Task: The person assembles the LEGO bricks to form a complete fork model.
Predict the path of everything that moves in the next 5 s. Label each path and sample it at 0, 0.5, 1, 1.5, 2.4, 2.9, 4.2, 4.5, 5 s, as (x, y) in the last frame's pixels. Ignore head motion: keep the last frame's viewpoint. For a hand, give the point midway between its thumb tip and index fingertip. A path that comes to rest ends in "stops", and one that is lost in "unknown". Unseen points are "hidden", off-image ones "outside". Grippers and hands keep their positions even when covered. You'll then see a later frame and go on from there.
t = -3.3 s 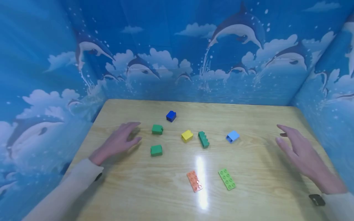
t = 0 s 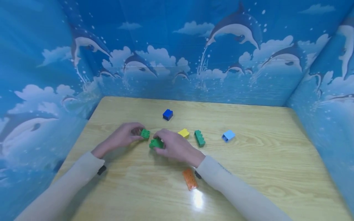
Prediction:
green square LEGO brick: (156, 144) (153, 137) (150, 132) (145, 131) (140, 132) stops
left hand: (144, 135) (141, 136) (140, 136) (139, 136) (139, 137) (140, 137) (130, 143) (134, 151) (149, 157)
right hand: (153, 145) (153, 138) (149, 132) (145, 131) (139, 132) (139, 131) (154, 131) (163, 133) (190, 139)

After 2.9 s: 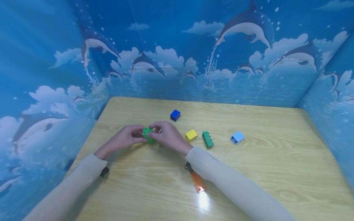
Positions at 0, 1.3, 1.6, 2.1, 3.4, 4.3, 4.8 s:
orange flat LEGO plate: (199, 182) (199, 182) (199, 182) (199, 182) (198, 182) (195, 169) (195, 167)
lime green flat LEGO plate: hidden (233, 185) (233, 185) (233, 185) (231, 181) (227, 174) (221, 170)
left hand: (147, 137) (138, 144) (142, 151) (157, 158) (195, 177) (191, 170) (190, 167)
right hand: (147, 132) (162, 132) (172, 134) (199, 140) (233, 181) (229, 177) (224, 172)

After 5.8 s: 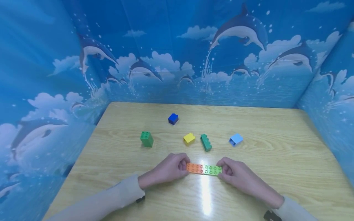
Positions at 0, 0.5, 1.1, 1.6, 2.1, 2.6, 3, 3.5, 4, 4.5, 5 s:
light blue LEGO brick: (236, 140) (236, 140) (236, 140) (236, 140) (234, 140) (231, 146) (228, 153) (222, 165) (220, 169) stops
right hand: (216, 172) (218, 168) (240, 138) (239, 136) (234, 139) (231, 143) (228, 150) (221, 166) (221, 171) stops

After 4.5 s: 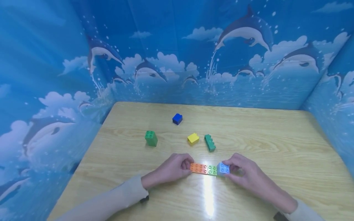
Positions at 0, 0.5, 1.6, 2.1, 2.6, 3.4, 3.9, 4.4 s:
left hand: (192, 169) (192, 169) (192, 168) (191, 156) (190, 139) (193, 139) (192, 139) (196, 141)

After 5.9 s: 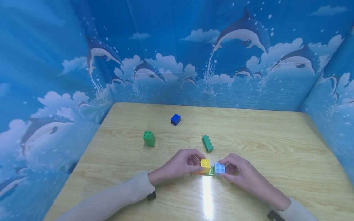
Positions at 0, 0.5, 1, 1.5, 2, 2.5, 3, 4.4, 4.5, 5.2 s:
left hand: (205, 165) (204, 167) (203, 168) (203, 168) (204, 169) (204, 169) (203, 169) (177, 118) stops
right hand: (220, 172) (220, 171) (220, 172) (220, 172) (220, 172) (218, 172) (212, 168) (204, 169) stops

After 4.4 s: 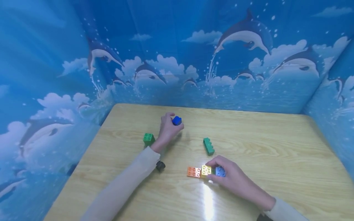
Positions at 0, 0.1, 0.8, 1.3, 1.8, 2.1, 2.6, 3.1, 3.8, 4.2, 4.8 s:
dark blue LEGO brick: (177, 121) (177, 120) (177, 120) (179, 122) (181, 124) (184, 130) (187, 149) (190, 164) (193, 169) stops
left hand: (177, 120) (177, 119) (175, 119) (177, 123) (179, 122) (182, 128) (186, 147) (189, 163) (193, 168) (194, 171) (196, 171)

